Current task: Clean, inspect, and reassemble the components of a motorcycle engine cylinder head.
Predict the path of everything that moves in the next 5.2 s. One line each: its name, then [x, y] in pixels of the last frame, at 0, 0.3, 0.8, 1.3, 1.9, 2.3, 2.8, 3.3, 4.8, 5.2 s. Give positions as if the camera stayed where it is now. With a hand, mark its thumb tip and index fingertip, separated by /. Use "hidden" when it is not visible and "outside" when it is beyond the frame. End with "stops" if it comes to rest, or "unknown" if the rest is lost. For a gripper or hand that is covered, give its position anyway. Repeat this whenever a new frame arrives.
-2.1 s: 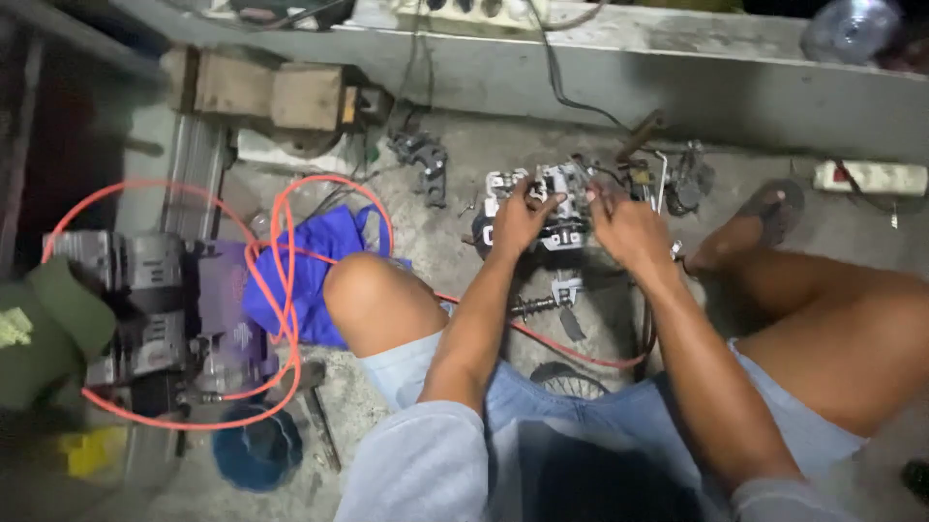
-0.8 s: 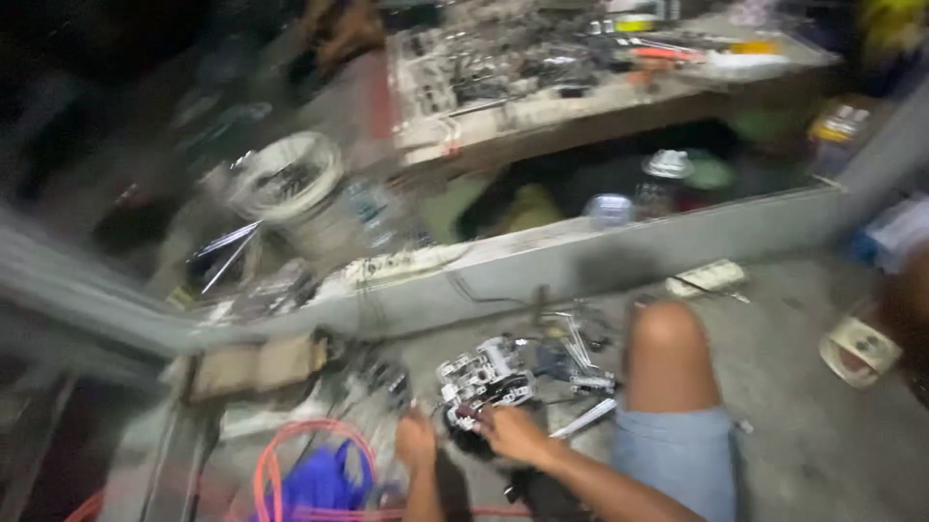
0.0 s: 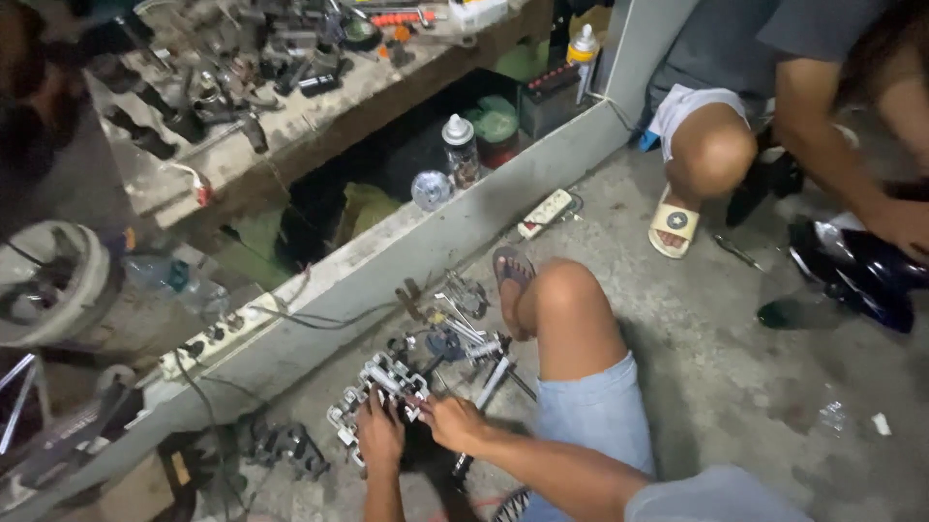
red air blow gun: [417, 405] [425, 406] [435, 398] [525, 317] [529, 308] stops
orange air hose: hidden hidden [249, 493] [256, 408] [260, 390] stops
silver cylinder head: [377, 406] [391, 393] [411, 360] [469, 296] [472, 291] [474, 290] [474, 292] stops
left hand: [391, 403]/[373, 384] [392, 406]/[370, 386] [396, 390]/[386, 371] [502, 297]/[488, 268] [506, 295]/[493, 266] [507, 296]/[493, 268] [507, 296]/[492, 270] [505, 297]/[491, 269] [503, 299]/[497, 273] [504, 300]/[498, 273]
right hand: [424, 414]/[430, 406] [432, 419]/[431, 404] [441, 409]/[442, 394] [525, 333]/[539, 335] [525, 328]/[538, 331] [524, 328]/[538, 331] [526, 327]/[539, 329] [529, 321]/[544, 322] stops

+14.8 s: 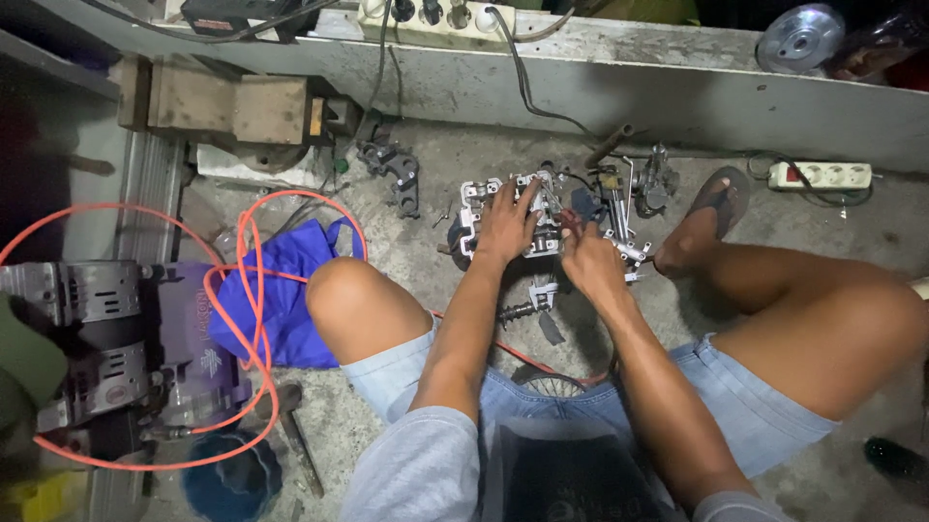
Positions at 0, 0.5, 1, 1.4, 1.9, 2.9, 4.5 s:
red air blow gun: [569, 223] [568, 223] [566, 222] [568, 222] [567, 221] [668, 140] hidden
orange air hose: [255, 299] [255, 297] [255, 296] [256, 297] [257, 298] [456, 131] hidden
silver cylinder head: [511, 218] [511, 217] [510, 217] [510, 217] [510, 217] [670, 260] [615, 217]
left hand: [538, 212]/[537, 178] [538, 212]/[537, 178] [538, 212]/[537, 178] [539, 213]/[537, 179] [538, 212]/[536, 180] [663, 133]/[660, 97] unknown
right hand: [562, 237]/[580, 241] [562, 241]/[580, 242] [559, 239]/[578, 243] [560, 239]/[577, 243] [566, 234]/[581, 239] [656, 142]/[656, 164] [642, 247]/[643, 243]

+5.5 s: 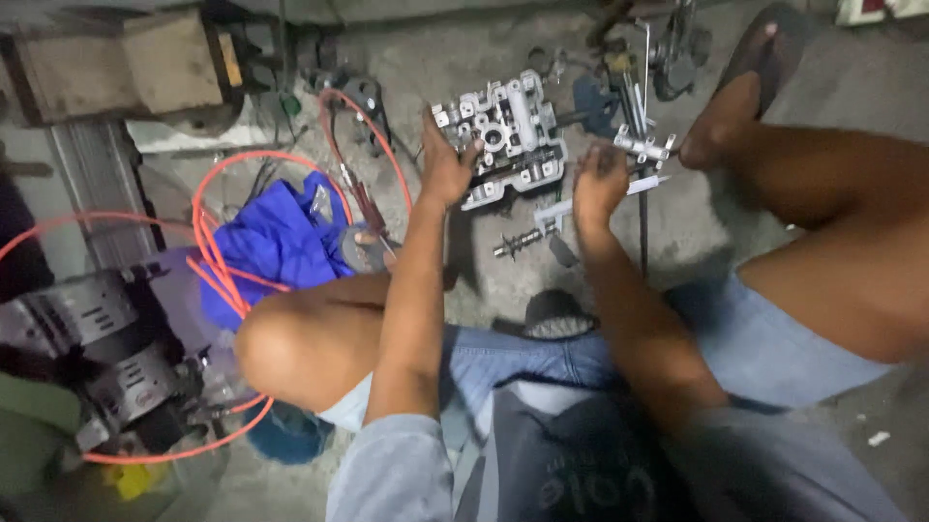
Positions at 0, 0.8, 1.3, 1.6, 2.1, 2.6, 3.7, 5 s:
silver cylinder head: [498, 141] [481, 126] [466, 132] [471, 132] [481, 115] [501, 109] [499, 98] [487, 71]
small green-handled screwdriver: hidden hidden hidden [496, 208] [527, 134] [566, 107] outside [529, 17]
left hand: [483, 132]/[425, 100] [471, 125]/[412, 91] [456, 132]/[403, 102] [462, 124]/[409, 93] [461, 119]/[436, 88] [469, 128]/[467, 112] [447, 130]/[442, 130] [440, 110]/[438, 109]
right hand: [597, 144]/[595, 142] [542, 187]/[550, 172] [548, 191]/[548, 186] [540, 203]/[520, 197] [593, 149]/[582, 115] [585, 110]/[589, 94] [604, 104]/[602, 95] [579, 78]/[576, 80]

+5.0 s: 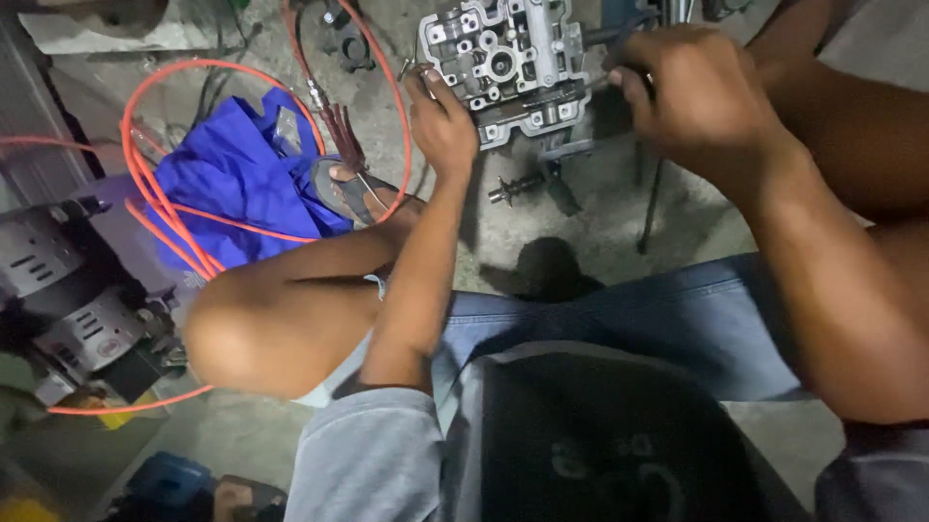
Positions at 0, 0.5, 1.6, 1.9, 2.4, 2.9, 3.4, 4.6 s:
steel camshaft: [517, 187] [517, 187] [508, 229] [484, 203] [445, 60] [403, 30] [392, 86] [374, 66]
silver vernier caliper: [569, 149] [569, 149] [569, 149] [569, 149] [569, 149] [571, 174] outside [558, 161]
small green-handled screwdriver: [602, 81] [645, 129] hidden hidden [593, 102] [565, 151] stops
left hand: [430, 76]/[428, 69] [427, 172]/[426, 168] [496, 236]/[477, 234] [478, 211]/[453, 202] [457, 113]/[476, 86] [404, 40]/[463, 69] [350, 77]/[427, 86] [375, 53]/[430, 91]
right hand: [624, 75]/[618, 73] [650, 94]/[651, 92] [605, 145]/[611, 134] [603, 124]/[612, 105] [597, 128]/[598, 124] [612, 161]/[610, 152] outside [625, 54]/[633, 32]

